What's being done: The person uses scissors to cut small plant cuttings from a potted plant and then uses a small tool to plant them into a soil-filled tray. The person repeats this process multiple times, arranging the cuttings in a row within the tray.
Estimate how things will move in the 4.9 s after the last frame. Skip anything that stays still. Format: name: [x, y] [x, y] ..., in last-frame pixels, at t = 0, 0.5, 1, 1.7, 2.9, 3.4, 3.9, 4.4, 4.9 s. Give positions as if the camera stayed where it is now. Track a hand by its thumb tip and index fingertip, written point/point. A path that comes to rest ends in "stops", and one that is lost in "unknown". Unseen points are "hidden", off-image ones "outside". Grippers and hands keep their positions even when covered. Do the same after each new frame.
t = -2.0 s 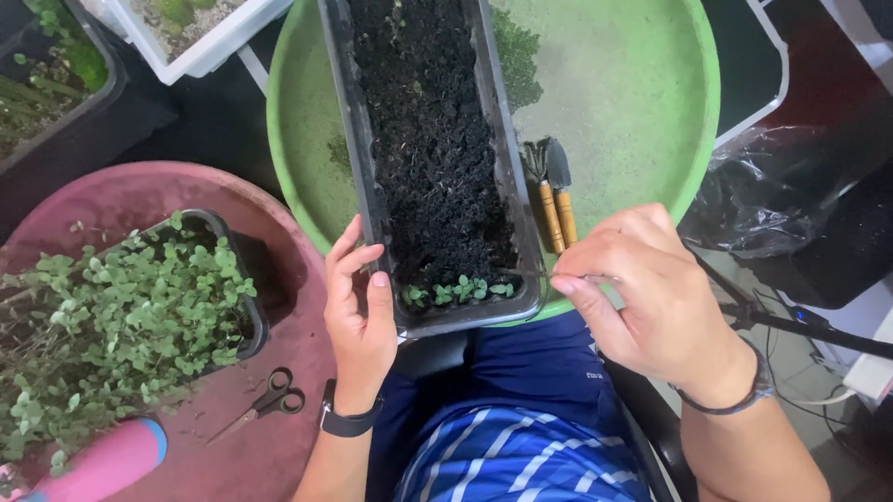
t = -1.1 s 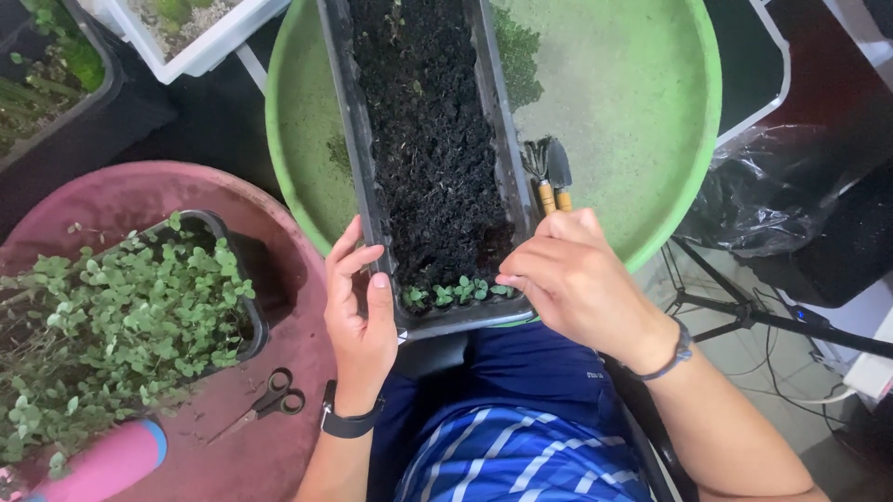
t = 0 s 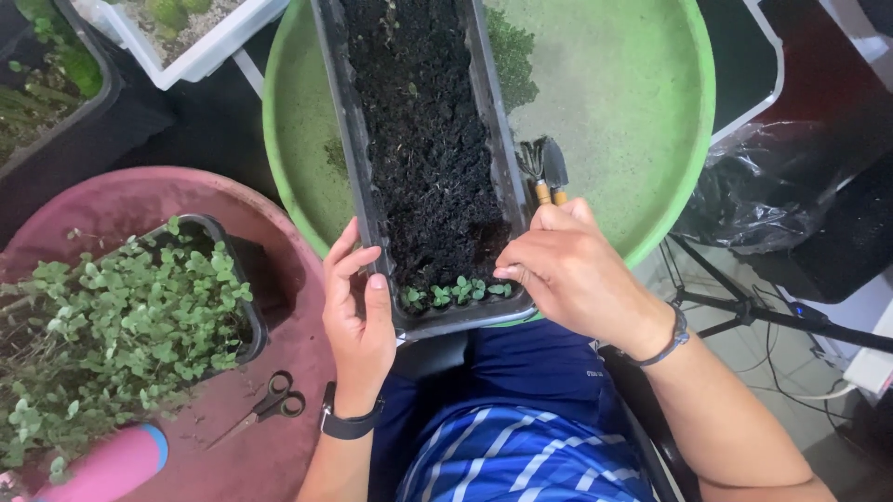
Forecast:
left hand: [375, 277]/[380, 253] [376, 276]/[381, 251] [375, 277]/[380, 253] [375, 277]/[380, 253] [370, 277]/[373, 253] [345, 398]/[351, 389] [263, 441]/[246, 411] [259, 428]/[255, 416] outside
right hand: [497, 267]/[505, 278] [524, 272]/[531, 279] [510, 267]/[508, 285] [504, 271]/[506, 281] [577, 230]/[573, 216] [458, 431]/[452, 443] [289, 425]/[282, 424] [292, 410]/[272, 402] [303, 428]/[299, 415]

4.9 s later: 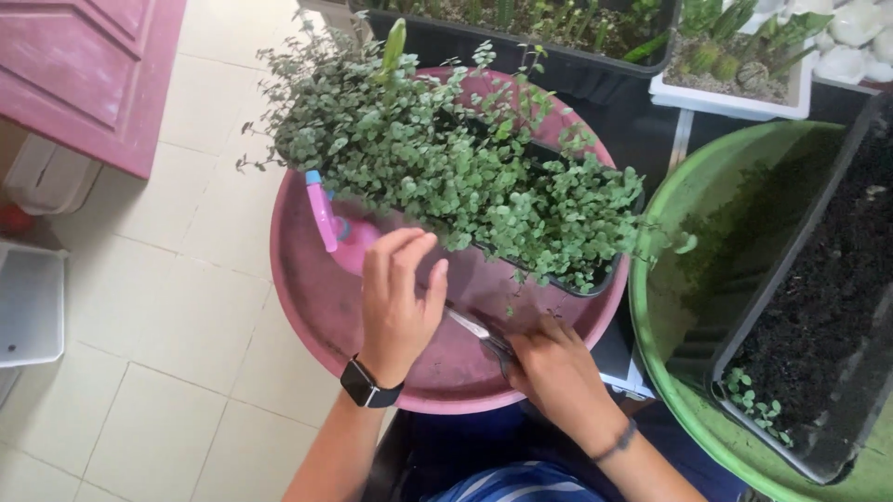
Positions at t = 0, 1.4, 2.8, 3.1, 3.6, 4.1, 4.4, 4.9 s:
black-handled scissors: [487, 336] [712, 261] [684, 79] [694, 66] [622, 26] [583, 121] [644, 120] [611, 137]
small leafy plant cutting: hidden hidden hidden hidden [558, 26] [550, 58] [545, 43] [552, 32]
left hand: [438, 259]/[430, 235] [539, 84]/[542, 92] [496, 42]/[515, 28] [534, 73]/[515, 70] [513, 132]/[510, 129] [515, 125]/[508, 132] [511, 111]/[512, 111] [512, 108]/[513, 115]
right hand: [514, 367]/[522, 357] [727, 331]/[754, 270] [665, 112]/[684, 94] [669, 106]/[690, 84] [585, 76]/[586, 54] [565, 176]/[565, 142] [665, 166]/[660, 124] [641, 169]/[629, 144]

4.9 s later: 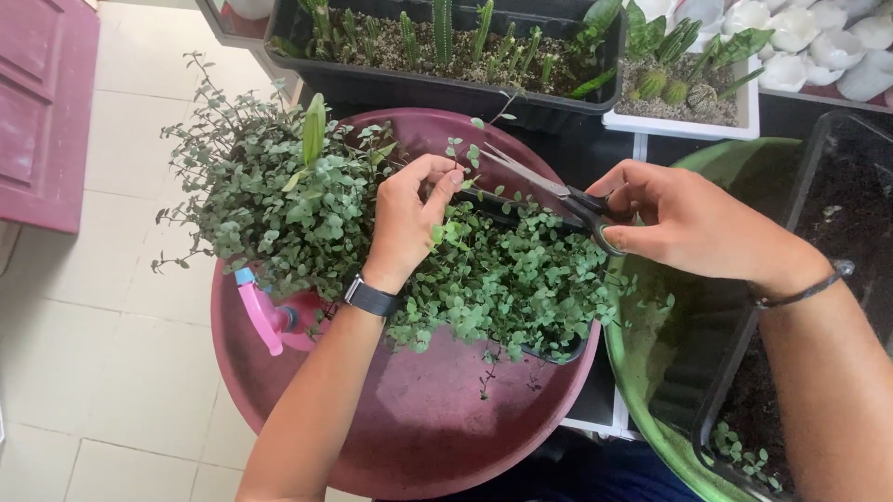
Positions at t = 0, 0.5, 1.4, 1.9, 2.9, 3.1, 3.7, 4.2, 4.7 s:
black-handled scissors: [569, 197] [565, 198] [552, 195] [549, 195] [576, 462] [511, 422] [479, 392] [457, 371] [457, 371]
small leafy plant cutting: [493, 123] [512, 154] [516, 155] [532, 162] [616, 320] outside outside outside outside
left hand: [461, 172]/[463, 176] [463, 177]/[468, 176] [440, 172]/[441, 134] [487, 155]/[532, 100] [498, 246]/[475, 149] [524, 313]/[513, 239] [620, 410]/[648, 338] [739, 458]/[837, 435] [808, 484]/outside
right hand: [605, 234]/[589, 202] [599, 229]/[583, 203] [586, 227]/[575, 200] [582, 230]/[575, 194] outside/[608, 473] [555, 447]/[532, 423] [480, 401]/[465, 378] [791, 498]/[809, 479] outside

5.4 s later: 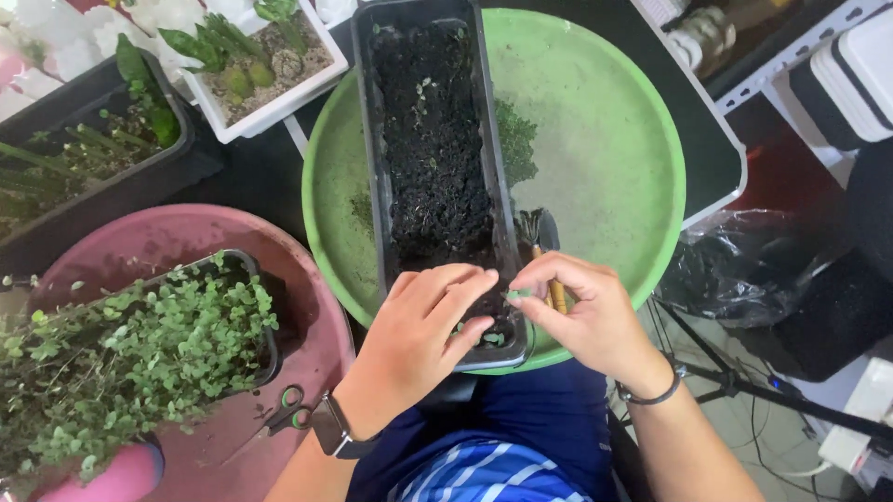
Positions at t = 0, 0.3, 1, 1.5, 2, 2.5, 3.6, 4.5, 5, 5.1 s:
thin metal planting tool: [510, 313] [510, 313] [510, 313] [510, 313] [523, 322] [605, 325] [610, 339] [608, 344] [589, 347] [584, 350]
small leafy plant cutting: [515, 294] [499, 303] [490, 308] [474, 308] [479, 303] [501, 314] hidden [497, 306] [496, 306] [497, 313]
left hand: [487, 318]/[491, 278] [492, 317]/[504, 289] [490, 314]/[487, 299] [471, 313]/[464, 316] [473, 304]/[496, 296] [488, 310]/[493, 314] [476, 308]/[479, 312] [487, 311]/[500, 294] [490, 306]/[497, 298] [492, 306]/[489, 311]
right hand: [511, 302]/[517, 293] [506, 316]/[504, 284] [500, 323]/[507, 295] [516, 340]/[513, 290] [527, 324]/[513, 323] [641, 332]/[662, 335] [647, 343]/[637, 334] [645, 345]/[637, 339] [620, 354]/[623, 347] [614, 360]/[616, 350]

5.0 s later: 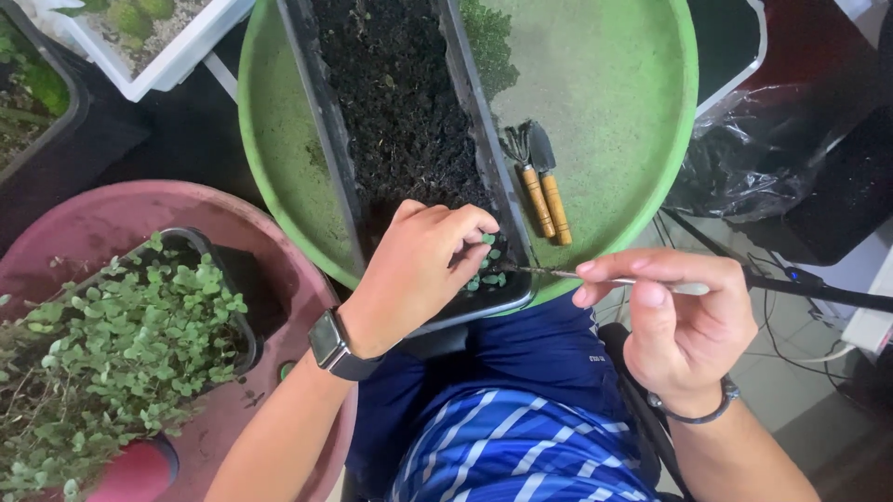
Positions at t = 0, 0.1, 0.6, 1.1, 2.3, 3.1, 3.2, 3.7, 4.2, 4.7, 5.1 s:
thin metal planting tool: [606, 279] [600, 284] [544, 304] [536, 308] [520, 292] [543, 300] [539, 294] [553, 284] [568, 269] [552, 248] [559, 249]
left hand: [483, 248]/[490, 238] [486, 248]/[483, 254] [481, 245]/[478, 256] [487, 249]/[478, 265] [447, 234]/[446, 237] [489, 253]/[470, 258] [489, 255]/[470, 260] [487, 257]/[478, 261] [485, 256]/[473, 269] [406, 197]/[401, 189] [371, 191]/[352, 153]
right hand: [649, 284]/[650, 274] [641, 292]/[641, 279] [583, 346]/[573, 334] [561, 349]/[552, 332] [545, 324]/[535, 311] [579, 337]/[558, 312] [577, 330]/[555, 309] [612, 334]/[597, 315] [608, 278]/[585, 275] [615, 247]/[583, 238] [621, 245]/[585, 240]

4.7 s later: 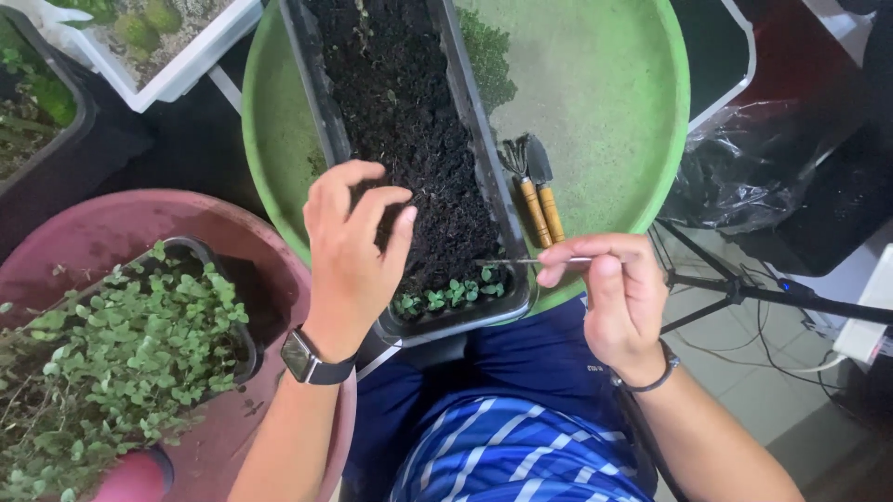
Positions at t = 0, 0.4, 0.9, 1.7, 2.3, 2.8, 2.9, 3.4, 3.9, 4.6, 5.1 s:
thin metal planting tool: [553, 261] [560, 262] [567, 260] [475, 291] [466, 276] [442, 267] [439, 266] [418, 273] [409, 281] [513, 257] [513, 272]
left hand: [410, 210]/[405, 202] [376, 203]/[358, 167] [376, 206]/[360, 173] [389, 280]/[382, 273] [423, 347]/[398, 303] [418, 342]/[396, 313] [416, 344]/[385, 311] [417, 346]/[377, 307] [416, 345]/[380, 308] [431, 345]/[394, 303] [434, 344]/[395, 302]
right hand: [614, 260]/[582, 251] [620, 259]/[585, 253] [631, 268]/[600, 257] [511, 290]/[489, 281] [486, 279]/[487, 262] [474, 271]/[471, 262] [471, 270]/[465, 262] [443, 284]/[432, 280] [434, 289]/[423, 284] [537, 263]/[534, 257] [524, 275]/[515, 278]

